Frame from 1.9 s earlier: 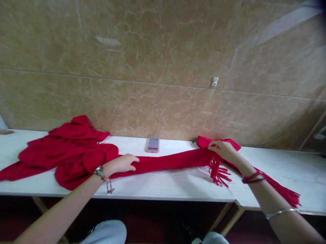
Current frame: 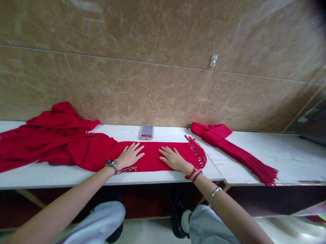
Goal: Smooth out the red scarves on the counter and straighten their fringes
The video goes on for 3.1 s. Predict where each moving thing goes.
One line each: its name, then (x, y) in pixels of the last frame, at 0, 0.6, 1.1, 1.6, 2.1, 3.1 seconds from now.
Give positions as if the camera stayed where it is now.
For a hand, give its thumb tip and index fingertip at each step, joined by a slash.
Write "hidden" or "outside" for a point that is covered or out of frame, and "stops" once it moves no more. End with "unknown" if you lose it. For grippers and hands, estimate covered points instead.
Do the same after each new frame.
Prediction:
long red fringed scarf: (125, 153) (119, 157) (116, 154) stops
left hand: (144, 154)/(144, 146) (135, 159)/(138, 150) (121, 166)/(128, 163) (125, 165)/(128, 167) (126, 171)/(127, 172) (128, 170)/(129, 172)
right hand: (162, 157)/(159, 149) (151, 163)/(147, 152) (147, 164)/(141, 163) (145, 164)/(147, 169) (143, 171)/(141, 171) (143, 170)/(143, 171)

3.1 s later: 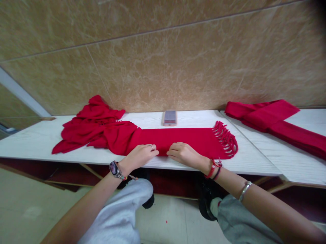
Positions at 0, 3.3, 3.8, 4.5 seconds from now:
long red fringed scarf: (143, 139) (148, 141) stops
left hand: (153, 155)/(154, 156) (189, 141)/(207, 144) (215, 153)/(215, 142) (214, 152)/(216, 141)
right hand: (168, 155)/(167, 156) (252, 147)/(249, 152) (244, 147)/(240, 151) (258, 149)/(256, 155)

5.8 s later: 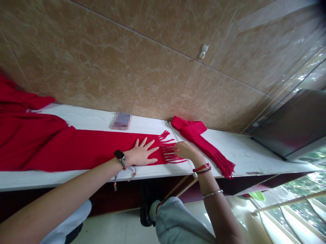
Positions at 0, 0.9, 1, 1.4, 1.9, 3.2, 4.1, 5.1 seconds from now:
long red fringed scarf: (81, 149) (82, 151) (82, 151) (85, 152) (82, 151) (77, 150) (78, 150) (72, 147)
right hand: (178, 152)/(176, 154) (176, 138)/(173, 138) (174, 136)/(171, 135) (171, 137)/(167, 137) (169, 138)/(165, 138) (166, 139)/(165, 136) (162, 141)/(161, 134) (158, 149)/(155, 144)

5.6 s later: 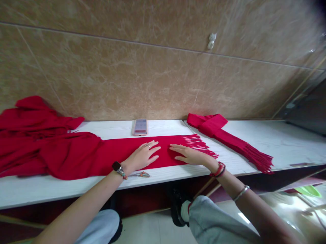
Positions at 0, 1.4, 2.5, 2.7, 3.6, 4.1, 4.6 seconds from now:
long red fringed scarf: (106, 157) (115, 155) (113, 156) (112, 156) (106, 159) stops
left hand: (158, 157)/(160, 148) (176, 164)/(177, 159) (177, 170)/(180, 167) (180, 177)/(181, 165) (181, 181)/(180, 165) unknown
right hand: (176, 158)/(169, 149) (192, 156)/(191, 160) (198, 159)/(196, 163) (189, 155)/(182, 154) (182, 151)/(172, 152) (182, 142)/(172, 142) (183, 138)/(179, 137)

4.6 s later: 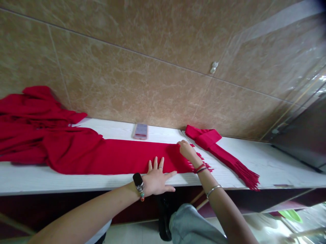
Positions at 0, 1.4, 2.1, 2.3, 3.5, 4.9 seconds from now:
long red fringed scarf: (106, 157) (109, 155) (107, 155) (108, 155) (112, 154) (114, 155)
left hand: (177, 191)/(177, 171) (158, 155)/(154, 147) stops
right hand: (181, 147)/(177, 145) (190, 150)/(189, 145) unknown

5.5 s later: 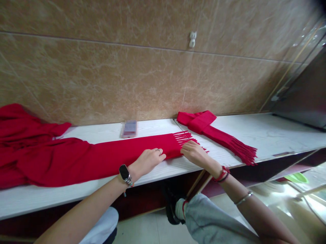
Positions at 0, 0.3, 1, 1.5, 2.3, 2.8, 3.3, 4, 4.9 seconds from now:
left hand: (158, 158)/(161, 160) (158, 157)/(162, 159) (163, 161)/(167, 162) (175, 170)/(174, 162) (181, 169)/(181, 158) (180, 169)/(179, 159) (180, 169)/(180, 159) (178, 166)/(178, 159) (176, 165)/(177, 159)
right hand: (182, 151)/(184, 156) (182, 151)/(183, 156) (182, 150)/(184, 156) (190, 153)/(184, 158) (186, 152)/(175, 154) (182, 150)/(172, 151) (180, 147)/(171, 147) (177, 141)/(167, 140) (169, 142)/(165, 139)

